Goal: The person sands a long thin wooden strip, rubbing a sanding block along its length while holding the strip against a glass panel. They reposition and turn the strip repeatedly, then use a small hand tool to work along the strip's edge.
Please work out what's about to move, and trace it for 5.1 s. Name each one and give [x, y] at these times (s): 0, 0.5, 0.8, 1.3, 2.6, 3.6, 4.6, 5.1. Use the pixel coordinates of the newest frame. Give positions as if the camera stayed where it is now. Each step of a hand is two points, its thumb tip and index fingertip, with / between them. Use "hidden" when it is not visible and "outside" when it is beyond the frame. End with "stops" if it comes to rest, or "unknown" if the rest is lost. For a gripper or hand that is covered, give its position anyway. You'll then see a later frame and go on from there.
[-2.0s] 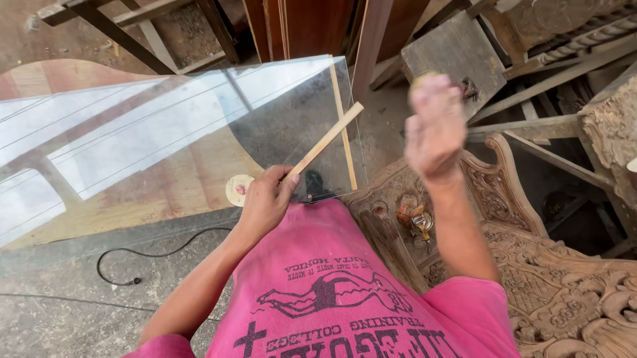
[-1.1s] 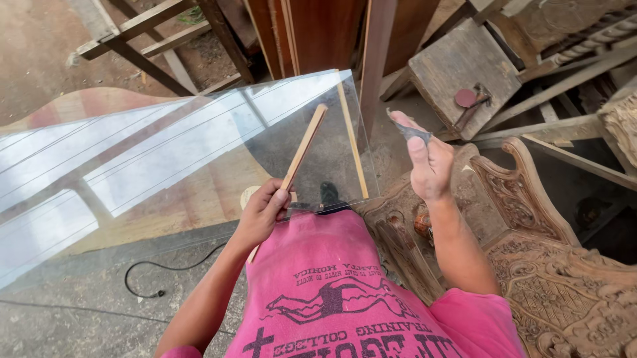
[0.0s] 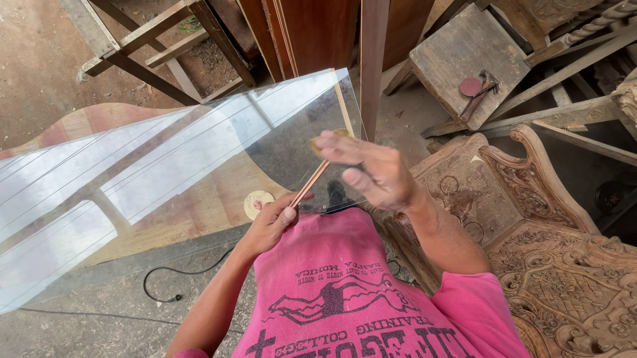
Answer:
long thin wooden strip: [307, 187] [230, 255] [234, 262] [305, 206] hidden [310, 207] hidden hidden
folded yellowish sandpaper: [328, 146] [317, 193] [319, 217] [328, 220] [321, 216] [326, 200] [327, 226] [320, 228]
left hand: [295, 209]/[308, 201] [316, 208]/[321, 204] [316, 223]/[313, 222] [301, 216]/[308, 211] [311, 212]/[311, 208] [308, 212]/[311, 215] [304, 214]/[315, 215] [312, 229]/[317, 216]
right hand: [343, 174]/[326, 150] [334, 213]/[317, 192] [333, 227]/[314, 212] [344, 228]/[326, 208] [332, 210]/[315, 198] [345, 197]/[324, 188] [339, 213]/[327, 204] [327, 239]/[308, 230]

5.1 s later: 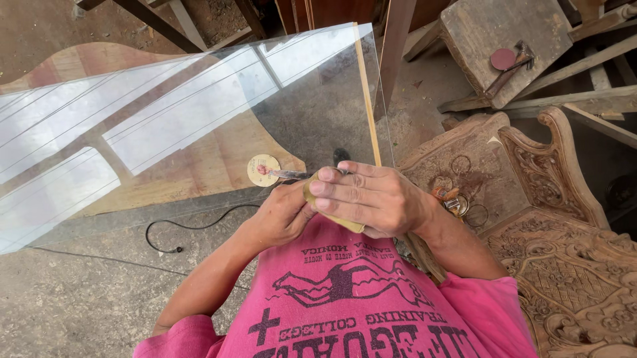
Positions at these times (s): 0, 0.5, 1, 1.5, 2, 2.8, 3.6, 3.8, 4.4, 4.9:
long thin wooden strip: hidden hidden hidden [308, 175] [320, 185] [313, 192] [239, 140] [246, 138] [262, 130] [296, 141]
folded yellowish sandpaper: [330, 204] [329, 183] [330, 179] [365, 166] [368, 176] [337, 191] [348, 144] [353, 142] [325, 161] [367, 146]
left hand: [321, 203]/[327, 189] [316, 185]/[323, 185] [323, 188]/[326, 192] [306, 184]/[318, 181] [315, 192]/[326, 188] [309, 197]/[321, 190] [190, 115]/[194, 94] [200, 114]/[205, 93] [213, 114]/[209, 93] [247, 132]/[238, 114]
right hand: [337, 216]/[318, 206] [349, 187]/[335, 175] [337, 186]/[320, 172] [365, 170]/[354, 157] [355, 193]/[347, 162] [339, 193]/[334, 175] [352, 152]/[348, 128] [351, 142]/[346, 119] [311, 161]/[308, 137] [355, 155]/[344, 137]

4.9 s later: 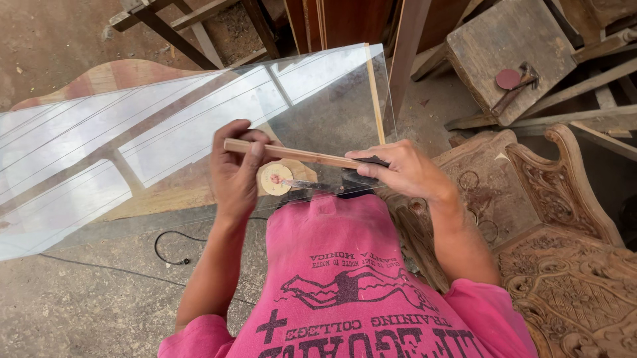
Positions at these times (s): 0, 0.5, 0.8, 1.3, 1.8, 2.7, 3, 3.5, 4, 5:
long thin wooden strip: [304, 156] [392, 177] [377, 116] [379, 114] [378, 112] [391, 115] [391, 115] [385, 120] [377, 139] [379, 130]
folded yellowish sandpaper: [372, 161] [387, 161] [374, 174] [372, 166] [370, 160] [349, 184] [349, 181] [367, 151] [426, 85] [606, 16]
left hand: [258, 147]/[250, 130] [318, 212]/[315, 207] [325, 199]/[328, 197] [332, 201]/[336, 196] [329, 203]/[333, 199] [329, 205]/[341, 190] [329, 201]/[339, 183] [327, 207]/[338, 188] [314, 219]/[323, 194] [308, 205]/[304, 184]
right hand: [360, 170]/[350, 152] [397, 163]/[373, 144] [367, 168]/[356, 152] [359, 171]/[348, 160] [362, 159]/[349, 144] [354, 179]/[344, 171] [355, 170]/[342, 163] [372, 149]/[361, 137] [413, 103]/[408, 84] [564, 34]/[573, 7]

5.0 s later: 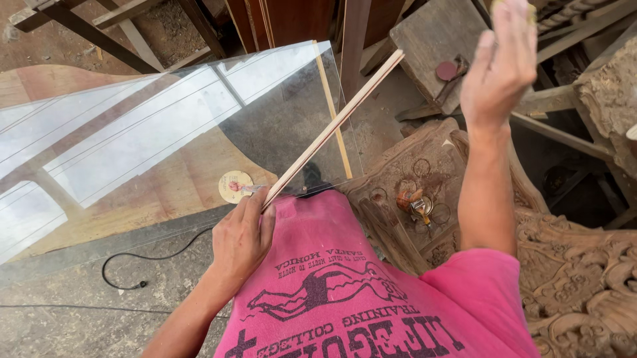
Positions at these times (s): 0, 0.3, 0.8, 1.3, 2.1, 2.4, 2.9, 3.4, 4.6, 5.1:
long thin wooden strip: [332, 127] [323, 126] [334, 126] [301, 174] [203, 270] [277, 209] [272, 214] [250, 230] [242, 257] [237, 272]
folded yellowish sandpaper: [518, 14] [337, 126] [295, 186] [370, 133] [293, 208] [328, 178] [312, 194] [305, 185] [304, 170] [289, 185]
left hand: [269, 210]/[263, 188] [269, 194]/[267, 186] [272, 200]/[271, 194] [266, 212]/[264, 204] [297, 219]/[296, 213] [278, 217]/[285, 210] [278, 219]/[282, 203] [253, 206]/[268, 215] [257, 191]/[271, 201] [271, 195]/[276, 197]
right hand: [486, 31]/[491, 6] [341, 154]/[328, 134] [306, 161]/[292, 157] [349, 144]/[338, 123] [302, 222]/[289, 199] [327, 199]/[315, 170] [319, 213]/[307, 187] [303, 187]/[306, 150] [301, 181]/[303, 171] [284, 184]/[287, 179]

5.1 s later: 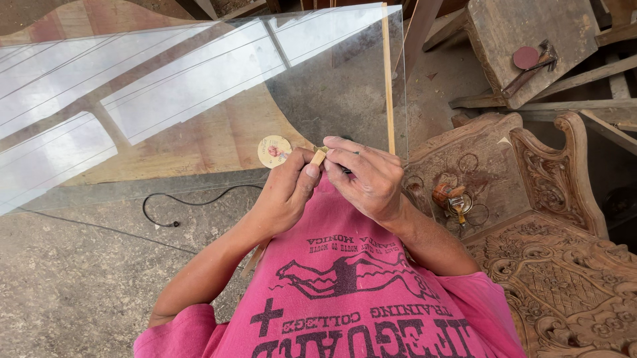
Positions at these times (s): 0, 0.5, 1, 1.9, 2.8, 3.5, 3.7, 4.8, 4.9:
long thin wooden strip: [271, 237] [270, 232] [272, 234] [257, 255] [321, 190] [308, 188] [266, 254] [277, 242] [273, 246]
folded yellowish sandpaper: [336, 159] [387, 125] [345, 170] [335, 190] [343, 180] [360, 146] [334, 198] [373, 125] [330, 183]
left hand: [315, 166]/[319, 169] [301, 156]/[320, 168] [310, 175]/[333, 171] [325, 190]/[334, 176] [320, 196]/[328, 181] [306, 189]/[322, 183] [307, 183]/[318, 194] [313, 186]/[333, 189] [312, 178]/[326, 183]
right hand: [332, 158]/[336, 153] [379, 136]/[401, 108] [352, 167]/[337, 157] [351, 178]/[337, 167] [354, 187]/[343, 174] [353, 170]/[343, 152] [343, 186]/[333, 176] [352, 150]/[341, 136] [346, 175]/[328, 167]

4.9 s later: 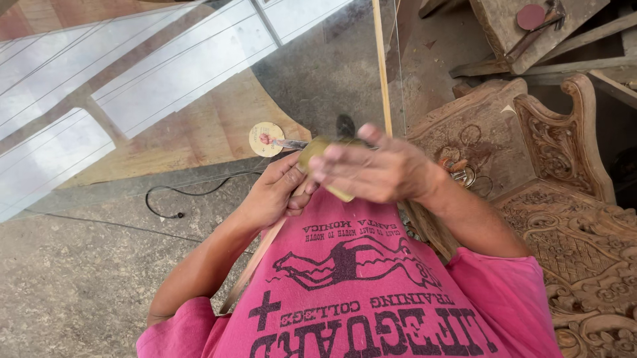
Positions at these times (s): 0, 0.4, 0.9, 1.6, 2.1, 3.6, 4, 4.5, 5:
long thin wooden strip: [271, 235] [272, 228] [302, 179] [309, 174] [302, 168] hidden hidden [305, 175] hidden
folded yellowish sandpaper: [323, 166] [346, 115] [352, 161] [339, 170] [395, 142] [334, 182] [334, 177] [368, 172] [334, 180]
left hand: [305, 162]/[321, 167] [306, 168]/[326, 169] [298, 177]/[311, 185] [304, 175]/[317, 178] [302, 176]/[307, 172] [323, 192]/[321, 180] [330, 192]/[331, 178] [312, 182]/[307, 177] [325, 189]/[317, 181]
right hand: [340, 157]/[320, 150] [354, 131]/[341, 121] [350, 182]/[336, 164] [341, 183]/[331, 160] [391, 155]/[379, 118] [335, 196]/[325, 173] [339, 195]/[330, 172] [367, 187]/[359, 164] [332, 192]/[321, 171]

